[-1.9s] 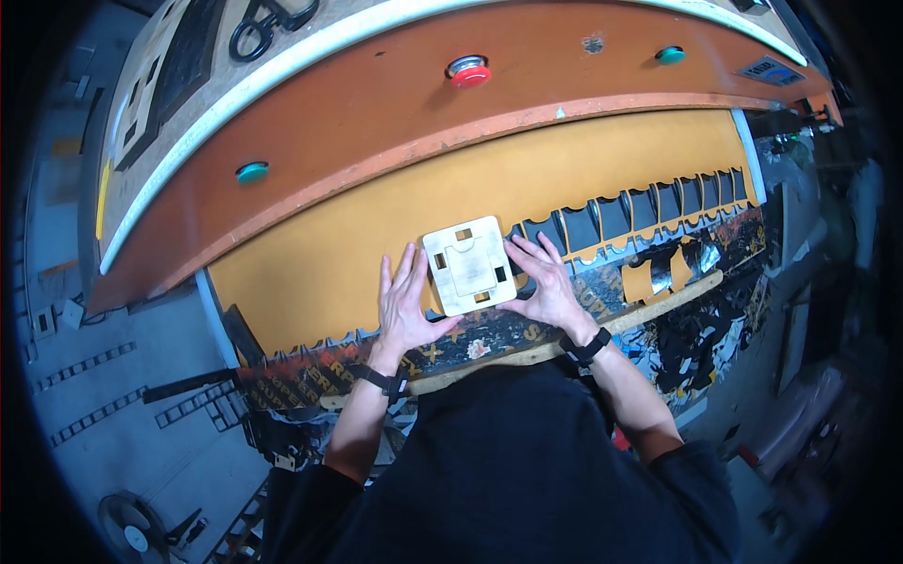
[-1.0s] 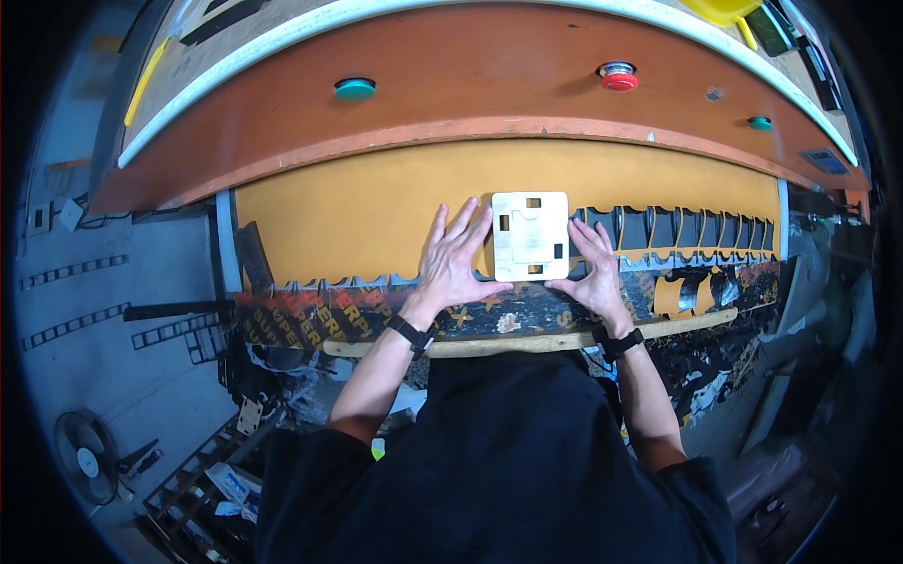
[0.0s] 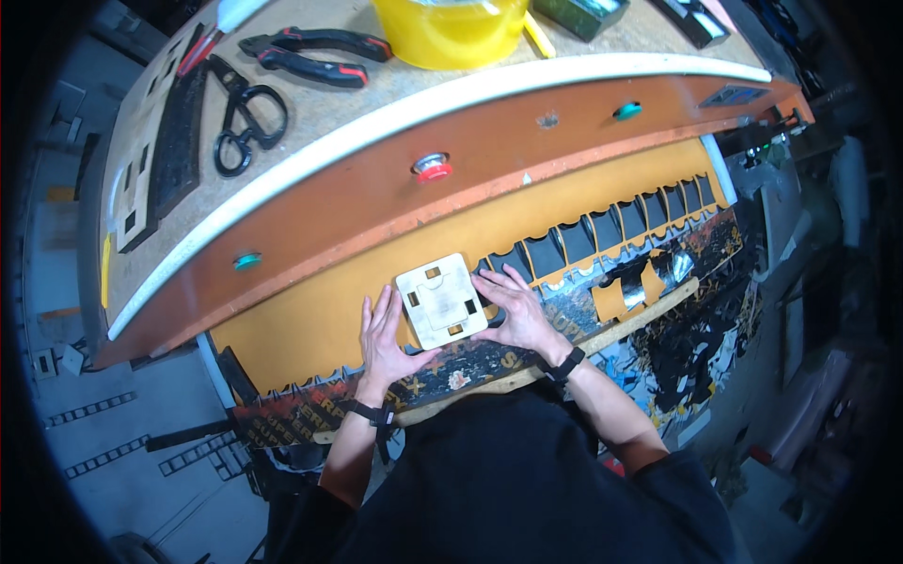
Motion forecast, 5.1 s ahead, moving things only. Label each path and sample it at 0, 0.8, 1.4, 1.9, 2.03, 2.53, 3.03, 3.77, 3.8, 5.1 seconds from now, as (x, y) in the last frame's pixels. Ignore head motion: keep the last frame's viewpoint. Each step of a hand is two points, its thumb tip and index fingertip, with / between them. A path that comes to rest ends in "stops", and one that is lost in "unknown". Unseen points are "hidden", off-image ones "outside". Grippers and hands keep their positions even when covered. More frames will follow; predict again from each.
square wooden cutting die: (440, 300) (411, 243) (411, 243) (411, 243) (411, 243) (411, 243) (411, 243) (412, 304) (399, 308) (388, 310)
black sliding press tray with wooden handle: (476, 365) (446, 273) (422, 263) (407, 247) (406, 256) (408, 275) (463, 368) stops
left hand: (436, 347)/(398, 292) (379, 309)/(351, 272) (294, 246)/(299, 243) (348, 286)/(342, 297) (350, 288)/(345, 298) (362, 303)/(356, 310) (366, 284)/(364, 279) (379, 332)/(361, 292) (371, 332)/(351, 290) (377, 319)/(346, 281)
right hand: (477, 339)/(474, 278) (467, 316)/(477, 277) (612, 132)/(622, 111) (405, 293)/(402, 259) (399, 300)/(404, 266) (393, 311)/(420, 285) (465, 245)/(477, 242) (460, 307)/(462, 304) (448, 311)/(451, 308) (436, 293)/(448, 287)

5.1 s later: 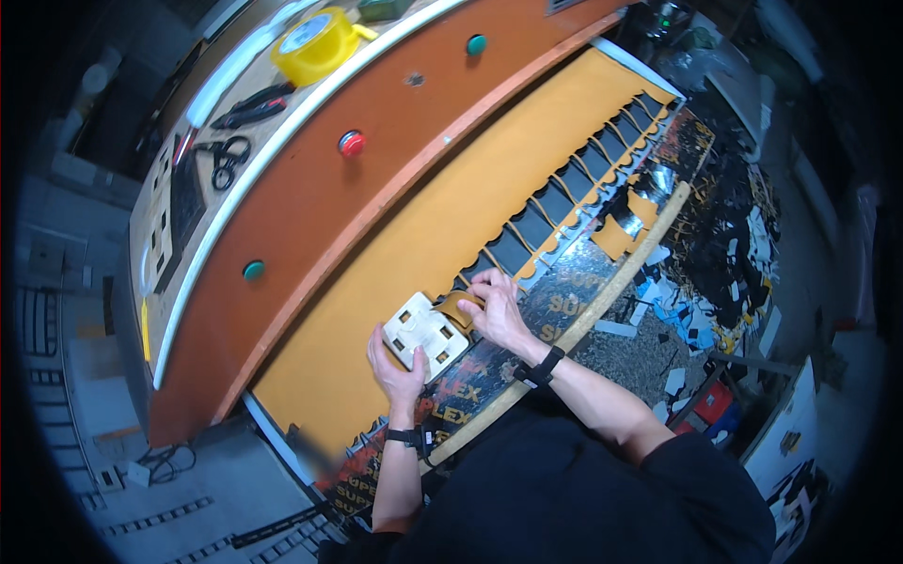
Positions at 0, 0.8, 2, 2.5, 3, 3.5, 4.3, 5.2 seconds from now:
square wooden cutting die: (425, 337) (426, 334) (453, 335) (459, 327) (446, 331) (444, 330) (410, 288) hidden
black sliding press tray with wooden handle: (508, 358) (508, 358) (508, 358) (508, 358) (508, 358) (508, 358) (464, 309) (430, 271)
yellow cut leather piece: (457, 307) (616, 246) stops
left hand: (419, 350)/(379, 326) (445, 373)/(384, 339) (465, 378)/(413, 343) (471, 374)/(419, 338) (458, 376)/(409, 342) (453, 374)/(405, 339) (445, 364)/(436, 368) (314, 336)/(316, 337)
right hand: (460, 305)/(469, 295) (468, 354)/(450, 301) (496, 354)/(474, 309) unknown

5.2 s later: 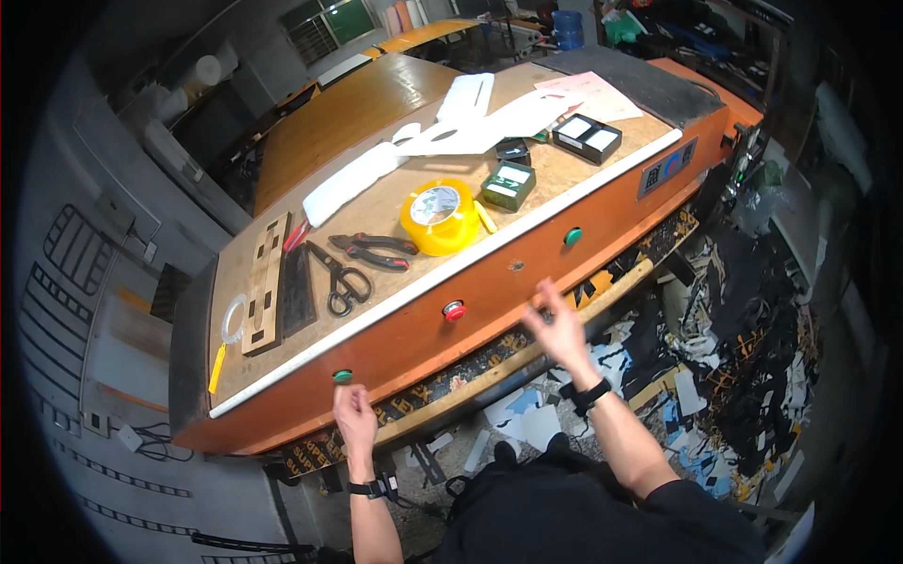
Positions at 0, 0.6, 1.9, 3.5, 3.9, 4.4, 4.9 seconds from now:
square wooden cutting die: hidden hidden (447, 406) (415, 430) stops
black sliding press tray with wooden handle: (466, 372) (459, 372) (484, 458) stops
yellow cut leather piece: hidden hidden hidden (452, 414) (528, 386) (589, 388) (589, 388)
left hand: (362, 392)/(363, 393) (411, 432)/(390, 415) (438, 425)/(427, 401) (424, 436)/(393, 413) (423, 434)/(392, 411) (440, 459)/(397, 419) (444, 464)/(407, 420)
right hand: (523, 314)/(544, 280) (458, 406)/(460, 377) (489, 396)/(493, 390) (461, 421)/(474, 411) (544, 379)/(547, 385) (465, 445)/(466, 407) (466, 454)/(460, 412)

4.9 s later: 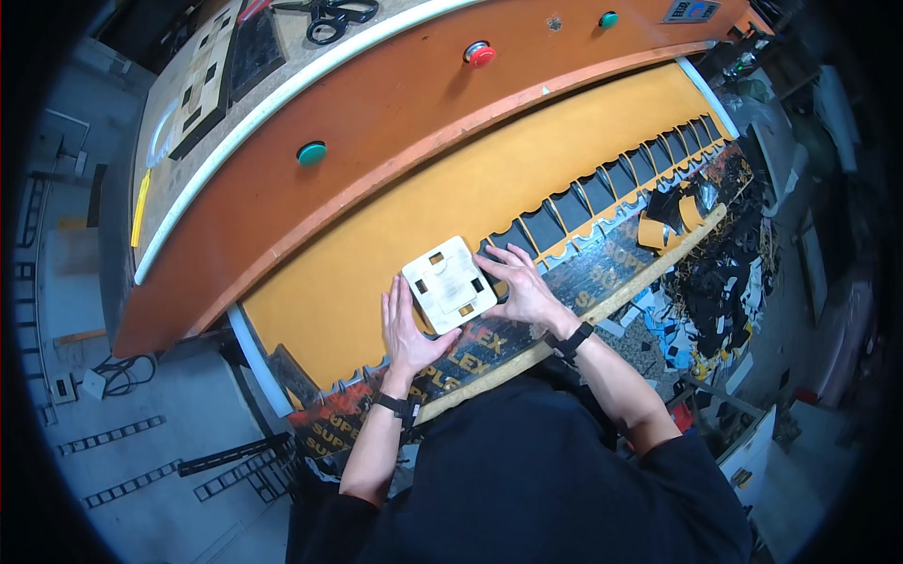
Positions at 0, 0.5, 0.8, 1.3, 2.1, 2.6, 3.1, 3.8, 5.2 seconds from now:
square wooden cutting die: (449, 285) (445, 280) (431, 275) (401, 313) (341, 321) (341, 321) hidden hidden (357, 326)
black sliding press tray with wooden handle: (533, 324) (533, 324) (533, 324) (533, 324) (533, 324) (487, 250) (477, 217) (494, 209) (524, 323)
left hand: (454, 330)/(403, 277) (458, 332)/(405, 279) (458, 330)/(402, 279) (468, 333)/(408, 283) (448, 315)/(384, 264) (437, 325)/(421, 321) (380, 283)/(369, 282) (390, 299)/(375, 301) (413, 286)/(396, 257)
right hand: (485, 315)/(475, 258) (490, 316)/(479, 259) (490, 318)/(477, 257) (502, 320)/(488, 260) (488, 295)/(484, 233) (473, 294)/(481, 278) (572, 147)/(598, 116) (491, 287)/(474, 237) (476, 245)/(477, 238)

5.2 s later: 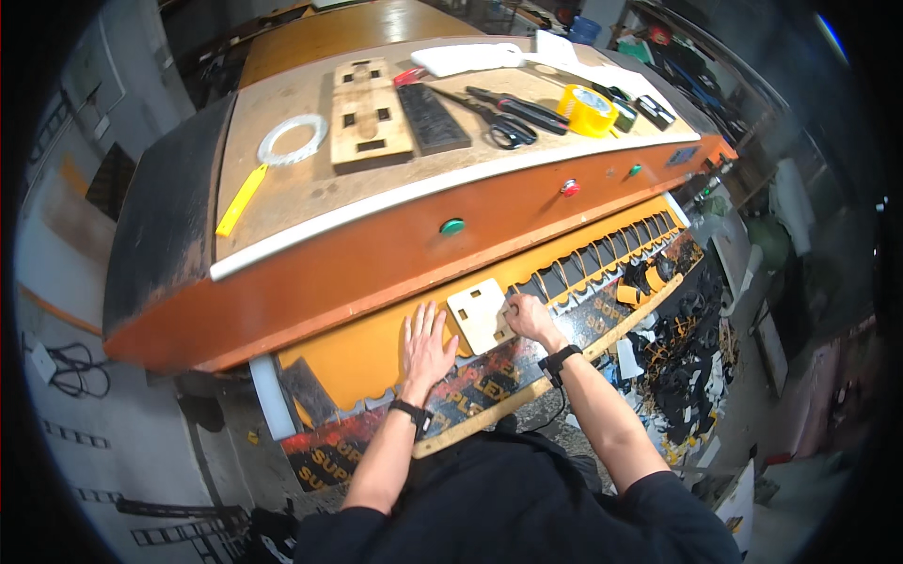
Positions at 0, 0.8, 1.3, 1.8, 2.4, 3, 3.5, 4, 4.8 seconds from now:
square wooden cutting die: (483, 314) (480, 335) (476, 337) (473, 344) (472, 346) (468, 343) (479, 336) (487, 327) (476, 353)
yellow cut leather piece: hidden hidden (482, 331) (480, 339) (498, 342) (519, 395) stops
left hand: (454, 339)/(441, 312) (421, 351)/(396, 328) (426, 350)/(406, 327) (430, 353)/(407, 333) (442, 357)/(419, 335) (455, 377)/(408, 343) (462, 397)/(424, 348) (465, 396)/(430, 348) (473, 399)/(436, 353)
right hand: (509, 308)/(507, 305) (471, 351)/(474, 346) (489, 335)/(509, 323) (483, 348)/(494, 328) (500, 344)/(507, 336) (523, 365)/(520, 335) (498, 383)/(489, 334) (502, 384)/(491, 334) (508, 383)/(498, 338)

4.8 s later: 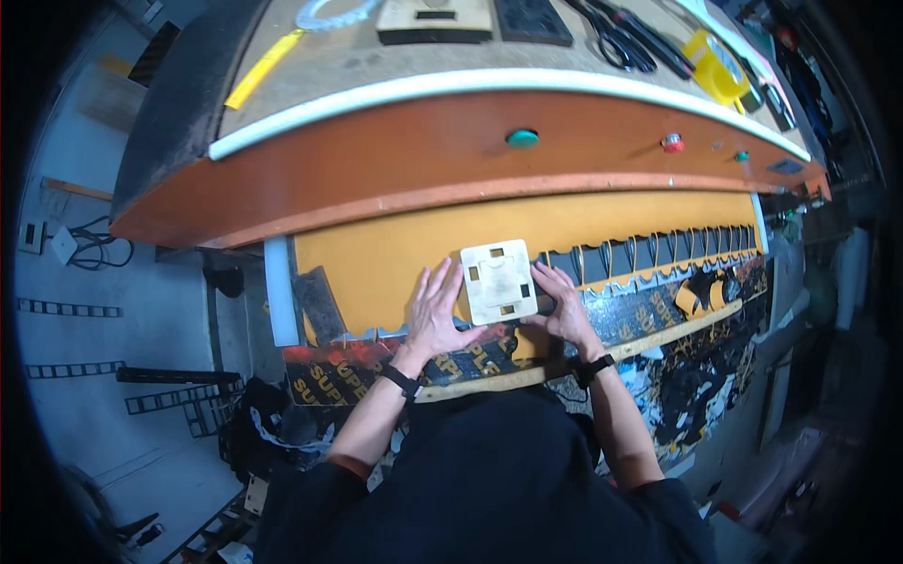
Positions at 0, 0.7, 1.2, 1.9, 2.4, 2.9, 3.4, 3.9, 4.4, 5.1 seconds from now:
square wooden cutting die: (498, 281) (464, 216) (464, 216) (464, 216) (464, 216) (464, 216) (457, 233) (439, 265) (451, 270) (451, 276)
black sliding press tray with wooden handle: (595, 321) (570, 267) (578, 225) (584, 215) (576, 213) (572, 253) (581, 314) stops
left hand: (482, 325)/(458, 264) (460, 299)/(448, 268) (460, 275)/(436, 264) (434, 251)/(423, 250) (442, 243)/(421, 237) (454, 268)/(441, 262) (458, 267)/(449, 228) (427, 283)/(403, 244) stops
right hand: (523, 322)/(530, 269) (555, 265)/(571, 236) (651, 189)/(664, 180) (559, 238)/(572, 223) (504, 255)/(534, 219) (522, 252)/(535, 259) (530, 249)/(534, 247) (480, 283)/(491, 277) (502, 266)/(521, 262) (486, 280)/(514, 259)

